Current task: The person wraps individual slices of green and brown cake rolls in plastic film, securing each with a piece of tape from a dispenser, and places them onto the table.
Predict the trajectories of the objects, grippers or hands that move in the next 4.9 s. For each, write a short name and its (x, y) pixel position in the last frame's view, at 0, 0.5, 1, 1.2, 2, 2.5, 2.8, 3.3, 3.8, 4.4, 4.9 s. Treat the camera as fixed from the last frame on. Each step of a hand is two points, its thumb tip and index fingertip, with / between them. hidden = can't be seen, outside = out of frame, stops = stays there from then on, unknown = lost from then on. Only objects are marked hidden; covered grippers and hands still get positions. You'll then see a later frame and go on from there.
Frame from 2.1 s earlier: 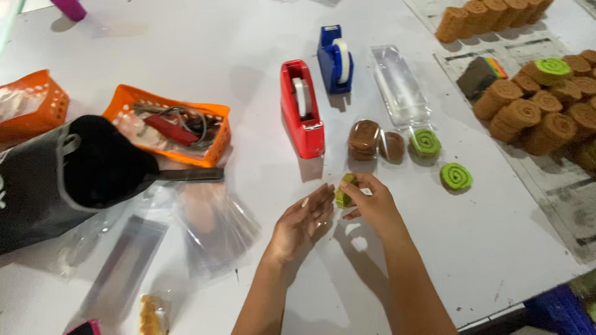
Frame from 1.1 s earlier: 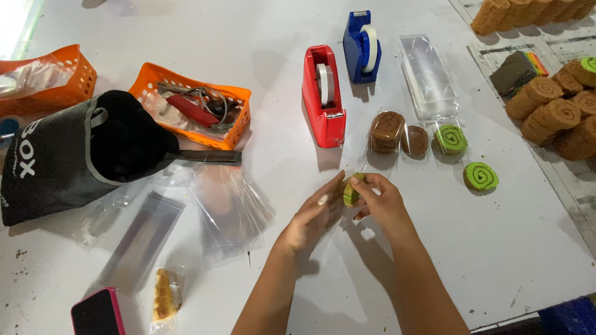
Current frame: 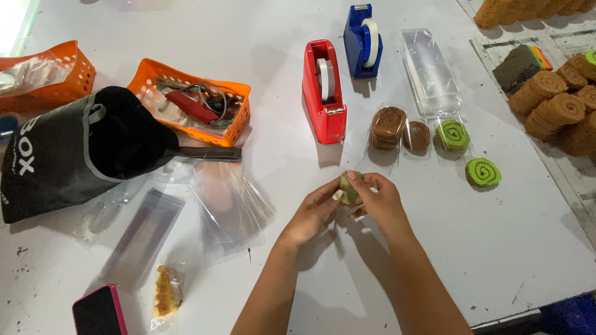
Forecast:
green cake roll slice: (349, 188) (341, 187) (335, 189) (337, 189) (336, 191) (336, 192) (336, 188) (346, 205) (347, 206) (350, 193) (342, 186)
clear plastic wrapper: (345, 195) (341, 192) (335, 192) (337, 193) (340, 192) (337, 192) (336, 191) (346, 205) (347, 208) (350, 193) (342, 186)
left hand: (343, 199)/(346, 178) (335, 185)/(338, 173) (331, 187)/(326, 168) (335, 191)/(329, 169) (333, 191)/(327, 169) (337, 194)/(328, 169) (335, 191)/(329, 169) (341, 204)/(341, 178) (342, 202)/(344, 181) (340, 200)/(333, 174) (339, 193)/(337, 186)
right hand: (347, 173)/(352, 184) (365, 165)/(352, 186) (348, 186)/(349, 185) (346, 189)/(351, 183) (356, 190)/(358, 195) (356, 179)/(347, 195) (344, 194)/(346, 189) (347, 194)/(350, 170) (351, 194)/(351, 184) (355, 194)/(355, 186) (351, 186)/(354, 181)

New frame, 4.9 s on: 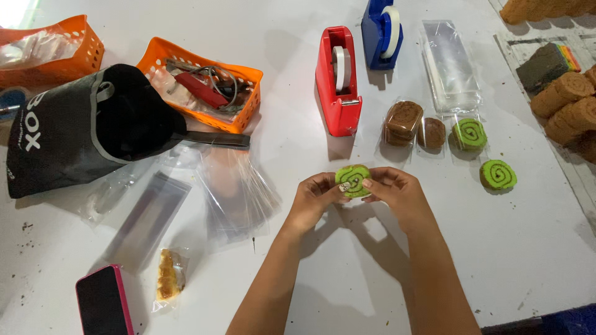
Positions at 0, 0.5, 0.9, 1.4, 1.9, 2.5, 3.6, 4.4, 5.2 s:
green cake roll slice: (353, 181) (354, 182) (349, 177) (341, 172) (338, 167) (336, 167) (355, 200) (355, 210) (337, 196)
clear plastic wrapper: (353, 181) (354, 182) (351, 177) (344, 172) (340, 168) (339, 168) (357, 201) (355, 211) (339, 199)
left hand: (349, 188)/(347, 180) (351, 188)/(349, 182) (347, 182)/(343, 177) (337, 175)/(334, 172) (332, 170)/(328, 169) (332, 170)/(329, 167) (350, 205)/(347, 197) (350, 209)/(345, 204) (331, 189)/(337, 166)
right hand: (363, 181)/(365, 176) (362, 180)/(365, 177) (384, 174)/(376, 175) (367, 100)/(373, 95) (346, 86)/(350, 94) (353, 116)/(357, 119) (385, 153)/(376, 147) (358, 195)/(325, 169) (343, 186)/(355, 197)

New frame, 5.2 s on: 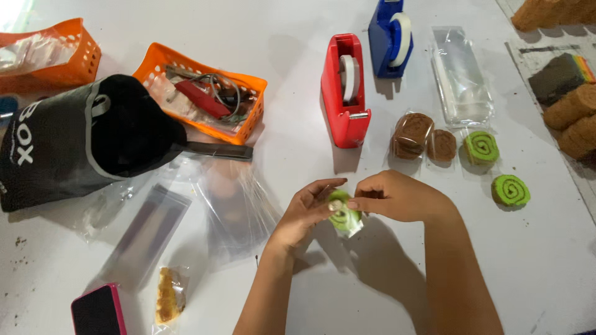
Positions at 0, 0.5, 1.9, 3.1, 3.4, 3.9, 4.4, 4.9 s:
green cake roll slice: (343, 211) (435, 153) (478, 141) stops
green cake roll slice: (510, 191) (510, 191) (510, 191) (510, 191) (514, 188) (500, 186) (486, 196) (356, 195)
clear plastic wrapper: (345, 214) (431, 154) (477, 141) stops
clear plastic wrapper: hidden hidden hidden (423, 251) (385, 223) (382, 222) (372, 219) (340, 191)
left hand: (338, 207)/(343, 181) (336, 200)/(335, 173) (237, 226)/(233, 204) (367, 233)/(384, 225) (353, 219)/(365, 205) (354, 220)/(367, 209) (354, 221)/(367, 206) (332, 203)/(332, 178)
right hand: (351, 204)/(363, 215) (451, 166)/(446, 155) (330, 260)/(321, 227) (417, 234)/(415, 236) (503, 201)/(513, 176) (485, 193)/(502, 175) (473, 203)/(484, 194) (354, 185)/(356, 180)

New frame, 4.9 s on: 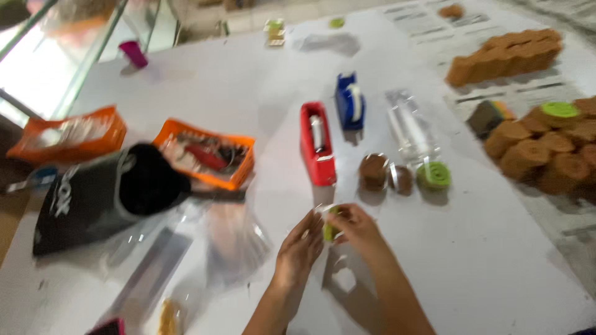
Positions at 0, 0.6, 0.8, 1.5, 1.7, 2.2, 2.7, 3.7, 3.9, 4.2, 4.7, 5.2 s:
green cake roll slice: (331, 224) (335, 233) (333, 233) (322, 235) (323, 236) (319, 234) (321, 235) (342, 247) (338, 242) (336, 243) (334, 242) (326, 233)
clear plastic wrapper: (319, 223) (315, 248) (321, 244) (319, 237) (320, 237) (320, 234) (317, 239) (339, 246) (334, 242) (332, 243) (332, 241) (324, 232)
left hand: (313, 234)/(313, 214) (284, 229)/(325, 217) (323, 245)/(324, 221) (316, 236)/(314, 221) (315, 235)/(312, 219) (312, 232)/(311, 220) (320, 240)/(314, 220) (335, 261)/(318, 222) (326, 246)/(315, 220) (324, 243)/(316, 220) (330, 245)/(328, 236) (328, 237)/(322, 230)
right hand: (328, 215)/(331, 212) (325, 217)/(340, 225) (324, 216)/(338, 227) (332, 209)/(331, 231) (350, 204)/(347, 221) (340, 232)/(341, 234) (322, 246)/(327, 246) (335, 241)/(336, 235) (341, 238)/(342, 231) (338, 240)/(337, 232) (338, 229)/(340, 228) (344, 176)/(345, 166)

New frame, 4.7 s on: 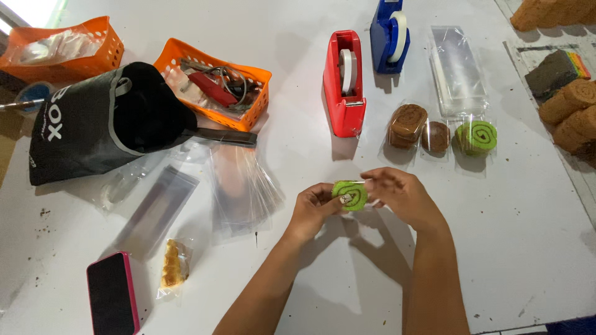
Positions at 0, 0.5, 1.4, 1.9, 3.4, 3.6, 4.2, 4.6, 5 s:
green cake roll slice: (350, 195) (343, 185) (344, 184) (343, 183) (367, 250) (368, 249) (364, 226) (483, 147) (478, 139)
clear plastic wrapper: (352, 195) (345, 185) (346, 183) (345, 182) (368, 253) (368, 251) (364, 225) (483, 147) (478, 140)
left hand: (349, 199)/(347, 190) (348, 191)/(342, 183) (339, 187)/(338, 181) (339, 186)/(337, 181) (361, 249)/(376, 216) (358, 247)/(373, 213) (358, 217)/(353, 178) (350, 201)/(351, 178) (339, 204)/(341, 187)
right hand: (362, 184)/(362, 182) (377, 124)/(379, 113) (354, 107)/(357, 113) (359, 116)/(360, 121) (377, 238)/(359, 194) (376, 237)/(366, 204) (371, 228)/(370, 225) (497, 150)/(487, 155) (487, 137)/(511, 128)

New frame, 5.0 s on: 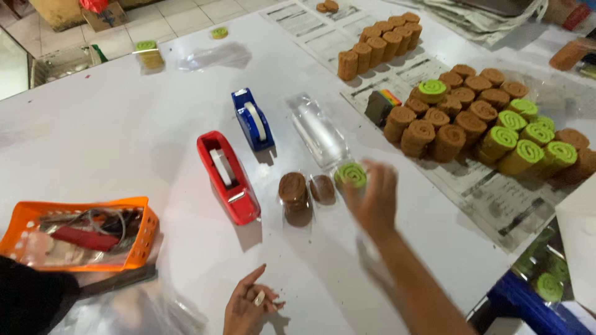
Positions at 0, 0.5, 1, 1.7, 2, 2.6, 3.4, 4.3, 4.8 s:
clear plastic wrapper: hidden hidden hidden (157, 327) (233, 330) (353, 295) (347, 278) hidden hidden

